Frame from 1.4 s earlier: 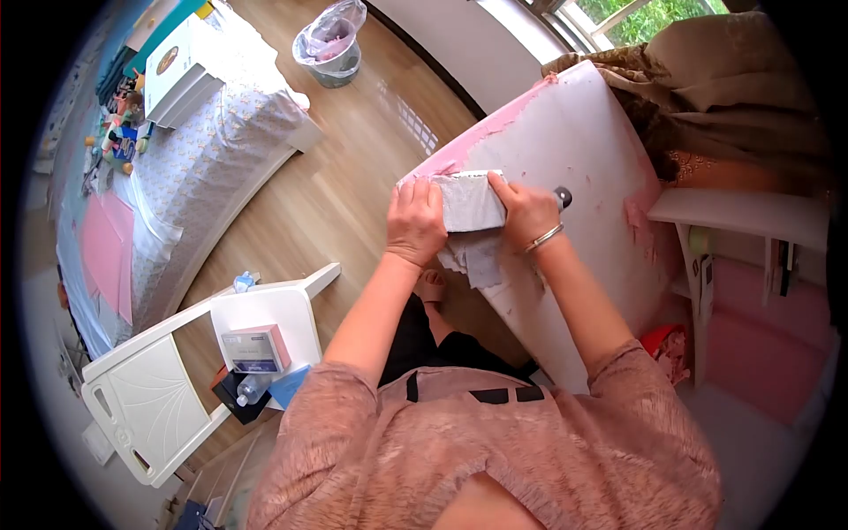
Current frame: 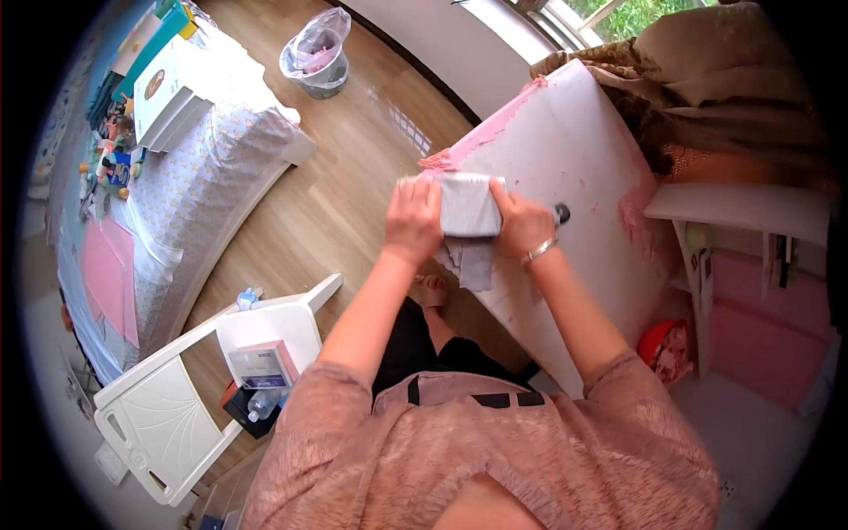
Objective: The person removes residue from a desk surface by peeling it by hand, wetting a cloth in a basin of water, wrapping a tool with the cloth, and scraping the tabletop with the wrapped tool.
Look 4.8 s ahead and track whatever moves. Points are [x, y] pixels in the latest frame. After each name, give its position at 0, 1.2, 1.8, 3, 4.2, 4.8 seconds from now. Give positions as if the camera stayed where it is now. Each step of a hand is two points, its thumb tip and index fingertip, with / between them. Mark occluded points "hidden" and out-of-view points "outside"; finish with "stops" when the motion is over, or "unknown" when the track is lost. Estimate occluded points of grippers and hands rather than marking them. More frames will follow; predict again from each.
grey cloth: [468, 211] [475, 193] [479, 203] [503, 173] [518, 168] [527, 148]
cleaver with dark handle: [489, 204] [497, 191] [500, 204] [525, 175] [539, 169] [547, 148]
left hand: [432, 202]/[436, 184] [444, 174]/[451, 158] [453, 179]/[460, 164] [478, 155]/[484, 138] [493, 151]/[496, 137] [505, 132]/[505, 119]
right hand: [506, 213]/[495, 185] [513, 207]/[508, 170] [513, 220]/[513, 189] [538, 198]/[534, 158] [553, 186]/[543, 153] [563, 167]/[552, 132]

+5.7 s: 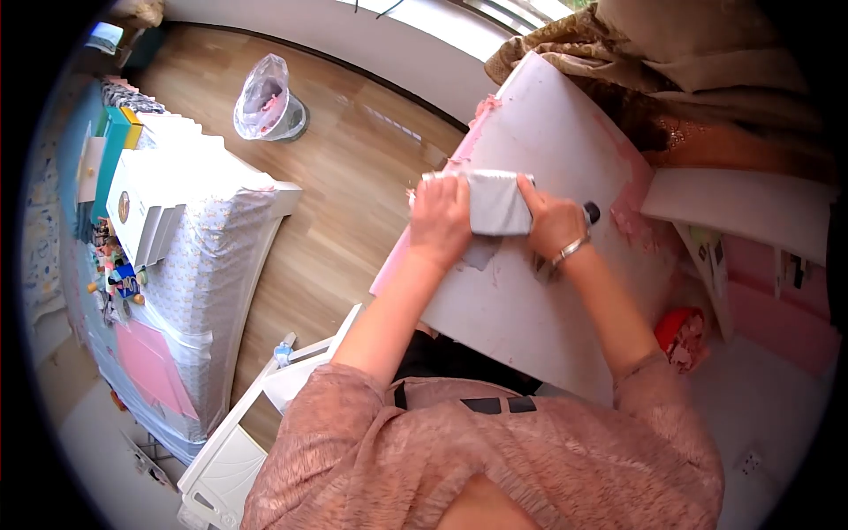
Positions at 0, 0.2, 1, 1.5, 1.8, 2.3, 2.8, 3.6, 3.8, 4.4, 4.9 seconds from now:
grey cloth: [494, 207] [496, 198] [521, 260] [520, 263] [531, 290] [536, 283] [531, 281] [467, 323] [454, 308] [449, 306] [443, 305]
cleaver with dark handle: [517, 203] [518, 194] [548, 256] [550, 267] [554, 282] [562, 284] [557, 286] [487, 308] [473, 292] [465, 290] [459, 290]
long pink strip of peeled film: [412, 196] [412, 196] [362, 195] [410, 215] [620, 302] [715, 365] hidden hidden hidden hidden hidden
left hand: [461, 204]/[461, 186] [461, 197]/[463, 177] [362, 191]/[364, 186] [407, 238]/[408, 228] [587, 301]/[594, 299] [700, 358]/[703, 355] [544, 325]/[556, 295] [444, 334]/[446, 306] [436, 322]/[434, 294] [430, 317]/[423, 294] [420, 313]/[414, 292]
right hand: [539, 215]/[519, 180] [536, 211]/[521, 175] [562, 274]/[564, 242] [568, 297]/[564, 260] [552, 300]/[552, 274] [557, 301]/[565, 276] [551, 298]/[553, 275] [507, 312]/[489, 299] [497, 291]/[475, 276] [489, 284]/[462, 273] [482, 286]/[457, 272]

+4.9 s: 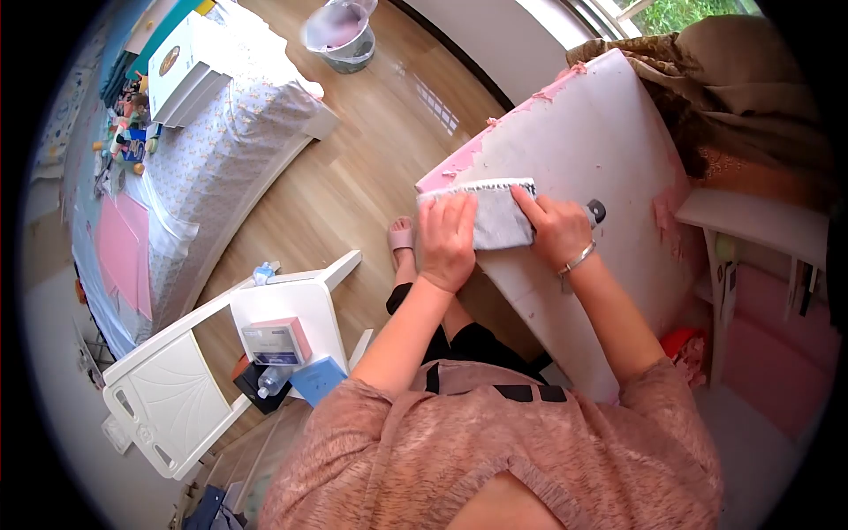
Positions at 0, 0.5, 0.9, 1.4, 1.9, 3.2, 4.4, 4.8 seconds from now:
grey cloth: [492, 220] [489, 195] [491, 191] [491, 197] [491, 209] [495, 181] [549, 156] [552, 154]
cleaver with dark handle: [514, 208] [511, 185] [515, 184] [514, 193] [515, 201] [518, 175] [570, 157] [572, 157]
left hand: [466, 220]/[469, 194] [466, 195]/[469, 170] [468, 191]/[473, 169] [466, 206]/[472, 184] [467, 205]/[472, 180] [467, 176]/[476, 156] [531, 137]/[540, 120] [535, 135]/[545, 119]
right hand: [535, 215]/[516, 191] [529, 202]/[513, 167] [532, 199]/[517, 165] [533, 205]/[518, 178] [534, 209]/[517, 178] [538, 191]/[520, 159] [583, 181]/[573, 143] [582, 179]/[575, 146]

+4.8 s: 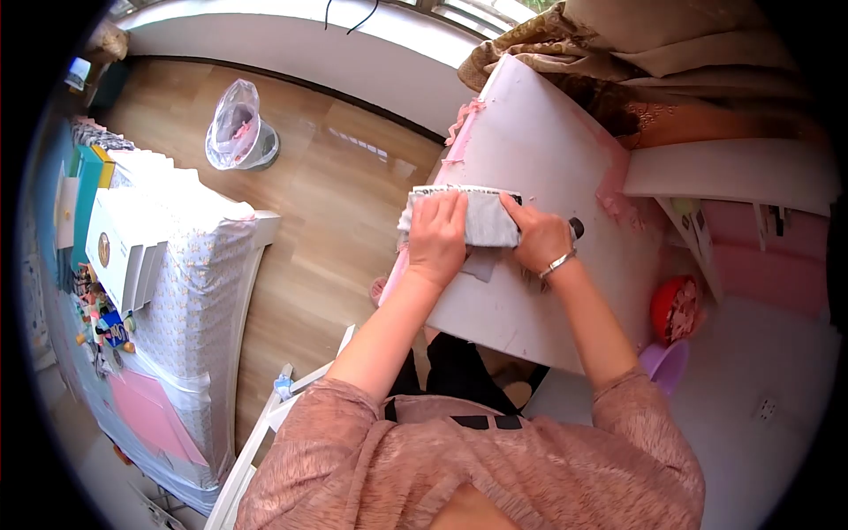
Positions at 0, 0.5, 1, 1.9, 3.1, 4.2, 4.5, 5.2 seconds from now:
grey cloth: [482, 223] [487, 187] [482, 178] [491, 180] [499, 163] [523, 195] stops
cleaver with dark handle: [502, 216] [507, 179] [504, 167] [512, 172] [520, 159] [548, 197] stops
left hand: [460, 216]/[463, 195] [463, 180]/[468, 159] [460, 171]/[462, 149] [466, 170]/[474, 150] [479, 153]/[485, 133] [480, 97]/[478, 105] [478, 97]/[477, 105] [475, 124]/[459, 130]
right hand: [520, 227]/[501, 198] [526, 195]/[506, 160] [524, 183]/[501, 151] [528, 188]/[510, 155] [534, 181]/[519, 150] [559, 240]/[569, 202] stops

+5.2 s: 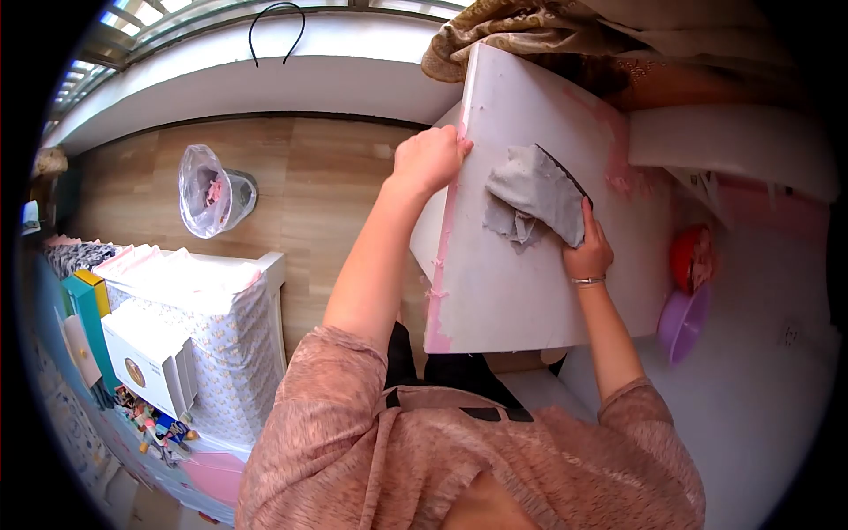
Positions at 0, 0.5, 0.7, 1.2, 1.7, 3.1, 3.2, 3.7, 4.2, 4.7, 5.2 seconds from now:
grey cloth: [534, 195] [533, 191] [534, 193] [534, 192] [533, 192] [581, 363] [590, 369] [557, 374] [596, 374] [509, 350] [489, 351]
cleaver with dark handle: [563, 192] [563, 191] [564, 192] [564, 191] [564, 191] [615, 354] [626, 358] [596, 361] [614, 352] [511, 333] [490, 336]
left hand: [467, 143]/[450, 151] [458, 144]/[445, 153] [436, 164]/[437, 170] [461, 130]/[447, 136] [461, 134]/[451, 136] [506, 399]/[541, 388] [526, 404]/[548, 396] [507, 391]/[488, 378] [569, 400]/[575, 386] [502, 368]/[493, 358] [480, 368]/[469, 357]
right hand: [574, 233]/[584, 197] [575, 233]/[586, 199] [575, 232]/[588, 198] [575, 235]/[588, 199] [573, 235]/[587, 198] [630, 359]/[634, 352] [639, 364]/[645, 358] [613, 363]/[614, 358] [634, 337]/[622, 347] [527, 320]/[504, 327] [506, 316]/[479, 323]

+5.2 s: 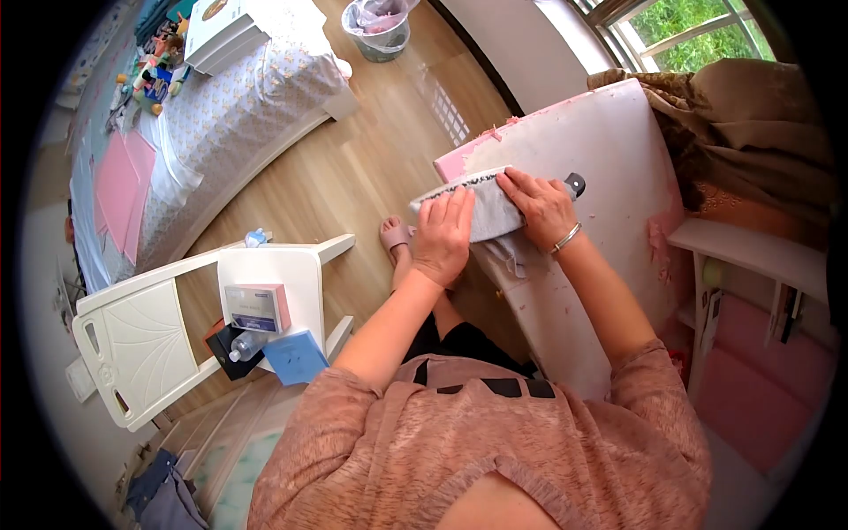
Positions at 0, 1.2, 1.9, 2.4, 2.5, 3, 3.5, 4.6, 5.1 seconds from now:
grey cloth: [484, 212] [477, 216] [473, 203] [473, 205] [473, 205] [472, 193] [477, 182] [481, 176] [480, 210]
cleaver with dark handle: [501, 196] [494, 202] [491, 190] [491, 194] [491, 193] [491, 184] [496, 176] [501, 165] [509, 199]
left hand: [462, 219]/[469, 192] [457, 219]/[459, 195] [453, 210]/[457, 186] [450, 207]/[455, 184] [450, 207]/[456, 184] [449, 195]/[456, 173] [455, 181]/[461, 161] [453, 173]/[462, 150] [463, 144]/[458, 142]
right hand: [523, 200]/[503, 178] [511, 204]/[492, 182] [510, 191]/[488, 164] [513, 199]/[493, 172] [513, 197]/[493, 171] [513, 188]/[494, 162] [516, 187]/[500, 159] [525, 169]/[505, 143] [534, 206]/[518, 181]

